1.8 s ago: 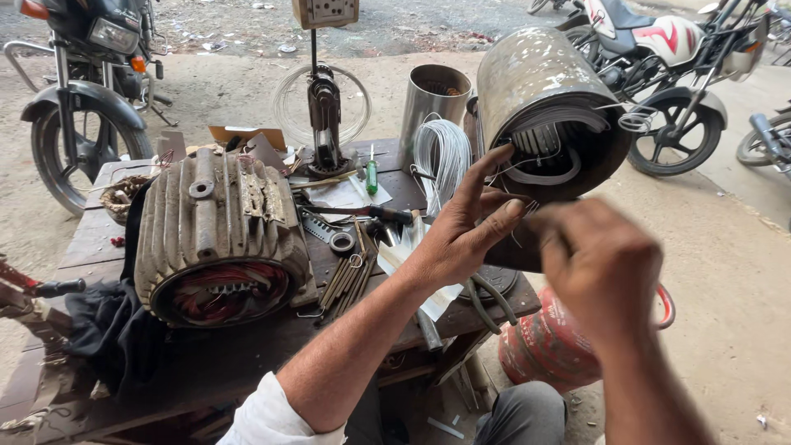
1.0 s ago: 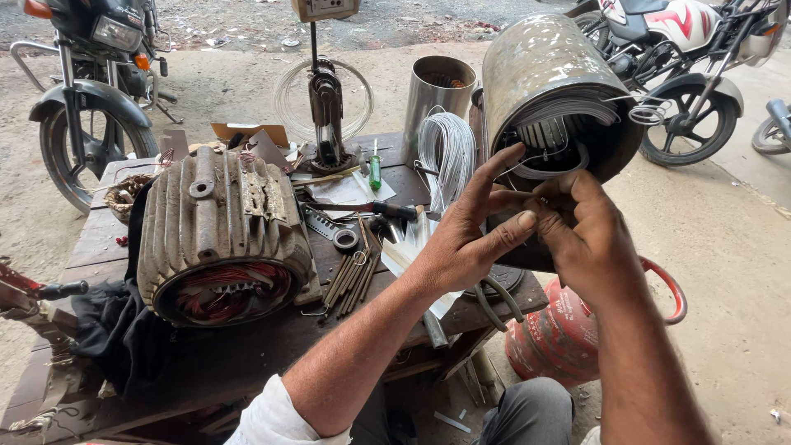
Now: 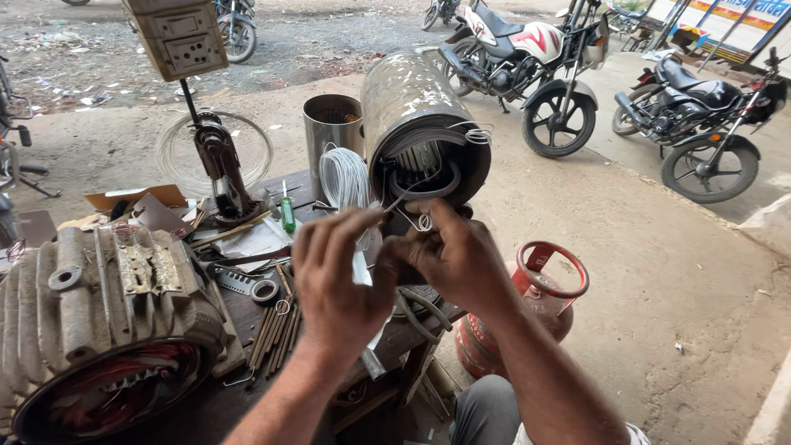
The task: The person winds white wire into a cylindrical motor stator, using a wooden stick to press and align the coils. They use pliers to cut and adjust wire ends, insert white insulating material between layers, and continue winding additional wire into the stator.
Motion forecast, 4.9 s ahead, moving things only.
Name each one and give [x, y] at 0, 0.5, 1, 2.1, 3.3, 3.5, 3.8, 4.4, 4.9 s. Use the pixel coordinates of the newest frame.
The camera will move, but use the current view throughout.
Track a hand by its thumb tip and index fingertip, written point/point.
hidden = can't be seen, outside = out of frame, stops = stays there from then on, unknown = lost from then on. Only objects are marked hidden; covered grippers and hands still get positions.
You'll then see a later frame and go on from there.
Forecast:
thin wooden stick: hidden hidden hidden [291, 308] [435, 297] [485, 235] [484, 191] [468, 191] [451, 182]
left hand: [386, 241]/[376, 217] [437, 272]/[451, 236] [440, 305]/[451, 261] [295, 329]/[283, 290] [394, 302]/[394, 262] [426, 267]/[422, 226] [447, 252]/[451, 210] [437, 265]/[445, 200] [436, 251]/[442, 195]
right hand: [403, 242]/[413, 213] [465, 206]/[452, 183] [472, 216]/[459, 197] [396, 404]/[395, 388] [471, 310]/[479, 290] [516, 254]/[529, 250] [500, 210]/[510, 207] [470, 203]/[475, 197] [466, 189]/[463, 171]

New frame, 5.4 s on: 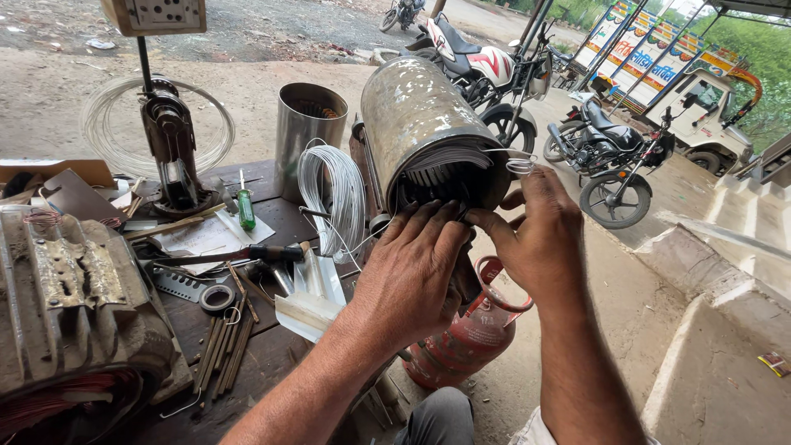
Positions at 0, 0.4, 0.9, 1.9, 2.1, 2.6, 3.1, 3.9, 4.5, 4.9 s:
thin wooden stick: hidden hidden hidden hidden hidden [316, 367] [398, 357] [454, 216] [442, 211] [425, 211]
left hand: [445, 282]/[458, 226] [451, 294]/[461, 226] [457, 289]/[466, 230] [352, 393]/[332, 342] [344, 376]/[321, 323] [294, 395]/[257, 352] [370, 373]/[340, 317] [420, 219]/[379, 151] [409, 215]/[366, 150] [394, 210]/[360, 156]
right hand: [470, 211]/[504, 176] [461, 182]/[504, 140] [469, 174]/[510, 138] [407, 405]/[414, 393] [408, 406]/[414, 395] [401, 403]/[404, 363] [436, 367]/[436, 342] [465, 240]/[474, 240] [452, 236]/[459, 233] [431, 232]/[431, 226]

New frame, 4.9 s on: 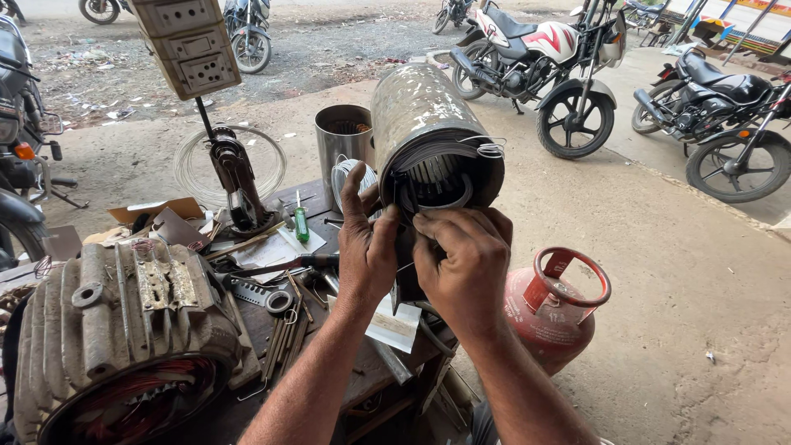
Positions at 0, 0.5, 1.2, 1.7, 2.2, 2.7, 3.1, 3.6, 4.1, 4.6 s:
cylindrical motor stator: [436, 138] [436, 138] [436, 138] [436, 138] [436, 138] [436, 138] [436, 138] [436, 138] [434, 146] [415, 144]
rusty swivel stand: [407, 266] [407, 266] [407, 266] [407, 266] [407, 266] [407, 266] [407, 266] [407, 266] [454, 253] [397, 233]
coil of white wire: [346, 179] [346, 179] [346, 179] [346, 179] [346, 179] [346, 179] [346, 179] [346, 179] [362, 222] [447, 257]
looped white wire end: [444, 238] [444, 238] [444, 238] [444, 238] [444, 238] [444, 238] [418, 239] [390, 240] [457, 242] hidden
left hand: [391, 209]/[356, 163] [397, 206]/[366, 156] [388, 198]/[386, 131] [386, 199]/[384, 133] [407, 262]/[420, 202] [428, 250]/[431, 194] [437, 260]/[433, 201] [395, 234]/[394, 222] [334, 240]/[313, 203] [384, 288]/[338, 243]
right hand: [422, 227]/[421, 220] [419, 231]/[417, 215] [428, 193]/[445, 183] [442, 183]/[445, 174] [468, 245]/[456, 218] [463, 228]/[457, 219] [459, 236]/[454, 225] [464, 280]/[489, 245] [514, 225]/[524, 209] [600, 236]/[606, 232]

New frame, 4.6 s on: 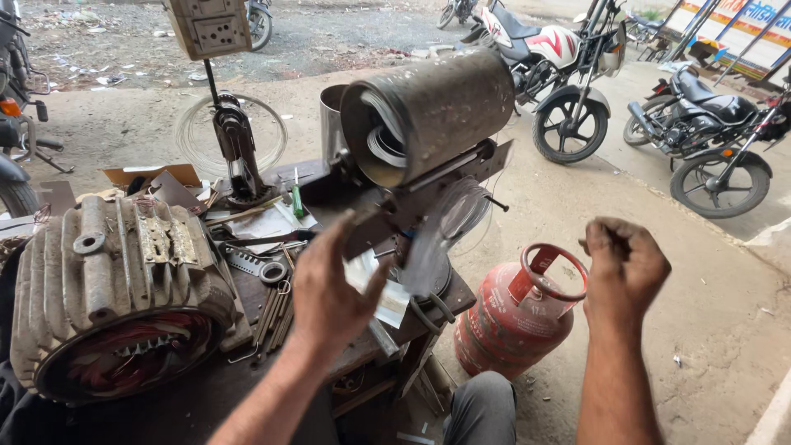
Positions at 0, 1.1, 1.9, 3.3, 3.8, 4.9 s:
rusty swivel stand: [402, 204] [422, 236] stops
left hand: [383, 258]/[343, 209] [394, 190]/[406, 148] [390, 192]/[411, 153] [402, 200]/[402, 141] [419, 163]/[371, 102] unknown
right hand: [594, 223]/[599, 220] [442, 197]/[445, 192] [431, 204]/[436, 210] [434, 202]/[434, 181] [448, 194]/[447, 195] [520, 236]/[529, 208]

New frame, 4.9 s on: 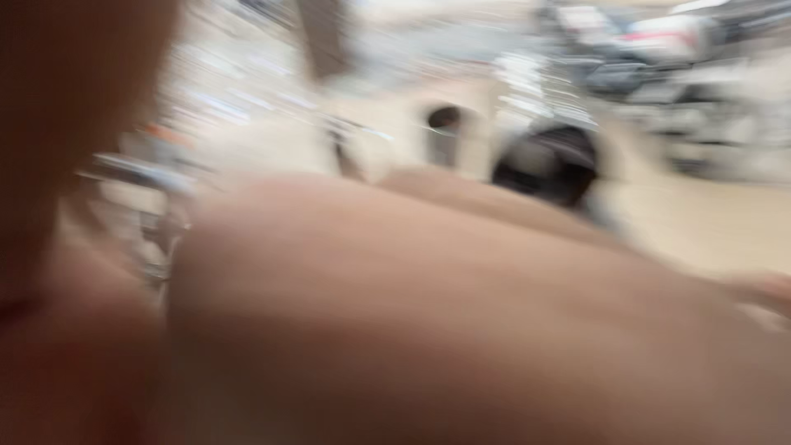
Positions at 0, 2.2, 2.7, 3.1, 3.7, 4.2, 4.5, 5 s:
rusty swivel stand: [532, 258] [532, 258] [532, 258] [532, 258] [549, 211] [595, 251] stops
coil of white wire: hidden [623, 240] [623, 240] [623, 240] [490, 241] [464, 219] stops

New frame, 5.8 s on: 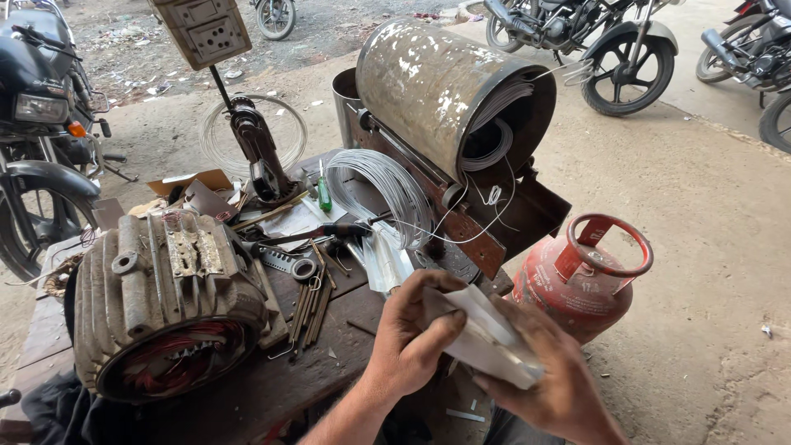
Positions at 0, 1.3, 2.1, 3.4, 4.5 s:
rusty swivel stand: [488, 216] [477, 218] [463, 220] [463, 228] [463, 228]
white insulation sheet with tan stripe: [484, 334] [504, 137] [479, 141] [474, 135] [474, 135]
white insulation sheet: [387, 257] [387, 257] [387, 257] [387, 257] [421, 360]
left hand: [457, 317]/[460, 285] [498, 279]/[489, 239] [471, 283]/[461, 243] [370, 277]/[349, 246] [400, 364]/[393, 291]
right hand: [487, 374]/[509, 299] [557, 177]/[534, 153] [518, 169]/[509, 160] [430, 375]/[435, 357] [446, 393]/[430, 350]

